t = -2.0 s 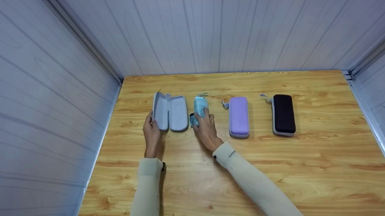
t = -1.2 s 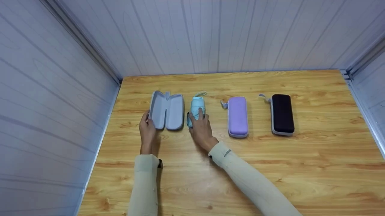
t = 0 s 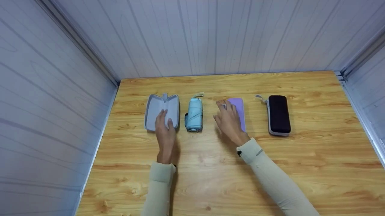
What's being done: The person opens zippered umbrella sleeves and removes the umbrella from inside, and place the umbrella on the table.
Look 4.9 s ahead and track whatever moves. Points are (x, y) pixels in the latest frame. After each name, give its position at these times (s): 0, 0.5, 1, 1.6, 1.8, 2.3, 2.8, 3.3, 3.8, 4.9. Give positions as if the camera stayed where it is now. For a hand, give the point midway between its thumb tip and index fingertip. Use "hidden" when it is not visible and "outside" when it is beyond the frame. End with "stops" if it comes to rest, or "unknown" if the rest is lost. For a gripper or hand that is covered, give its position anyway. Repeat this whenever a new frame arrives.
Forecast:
purple zippered umbrella case: (236, 118) (236, 118) (236, 118) (235, 118) (235, 118) (235, 118) (234, 120) (233, 122) (232, 124) (231, 126)
left hand: (166, 113) (192, 117) (215, 121) (234, 128) (238, 130) (239, 131) (234, 132) (230, 131) (225, 133) (223, 132)
right hand: (214, 107) (223, 105) (232, 104) (237, 103) (238, 103) (240, 102) (243, 101) (245, 102) (244, 104) (239, 111)

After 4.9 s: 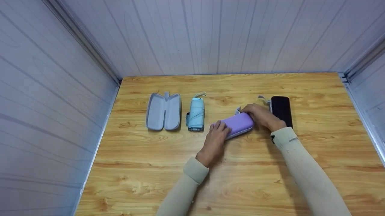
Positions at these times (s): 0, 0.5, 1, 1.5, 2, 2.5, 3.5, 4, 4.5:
right hand: (241, 111) (240, 113) (243, 116) (244, 117) (244, 118) (244, 117) (248, 115) stops

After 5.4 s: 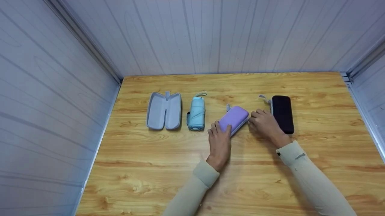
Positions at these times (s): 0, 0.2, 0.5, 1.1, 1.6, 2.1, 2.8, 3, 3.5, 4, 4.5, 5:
right hand: (247, 120) (246, 120) (245, 121) (244, 121) (241, 123) (240, 123) (240, 123) (239, 123) (238, 126) (239, 129) (238, 131) (238, 133)

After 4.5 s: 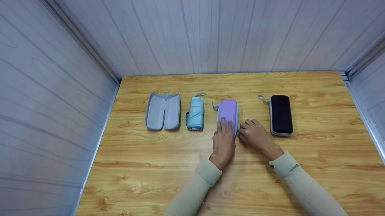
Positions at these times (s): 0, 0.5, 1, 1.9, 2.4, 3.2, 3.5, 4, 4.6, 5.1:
right hand: (237, 130) (237, 133) (237, 135) (241, 133) (241, 134) (240, 136) (240, 136) (243, 135) stops

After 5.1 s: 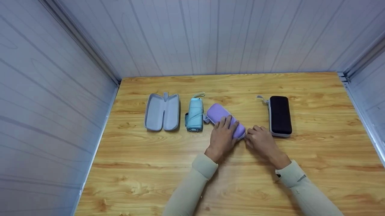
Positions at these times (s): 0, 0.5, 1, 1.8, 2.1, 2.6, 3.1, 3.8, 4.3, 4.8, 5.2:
left hand: (237, 128) (238, 127) (238, 127) (234, 126) (235, 126) (235, 126) (236, 125) (229, 125) stops

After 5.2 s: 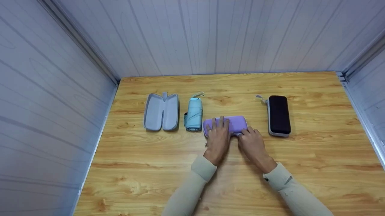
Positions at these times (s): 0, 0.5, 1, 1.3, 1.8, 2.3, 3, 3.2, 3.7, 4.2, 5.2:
left hand: (227, 124) (222, 125) (221, 125) (221, 125) (220, 125) (219, 125) (218, 125) (218, 125) (218, 126) (218, 127) (222, 123)
right hand: (239, 135) (239, 137) (236, 135) (232, 135) (229, 136) (225, 137) (222, 136) (222, 136) (228, 129) (230, 127) (231, 131)

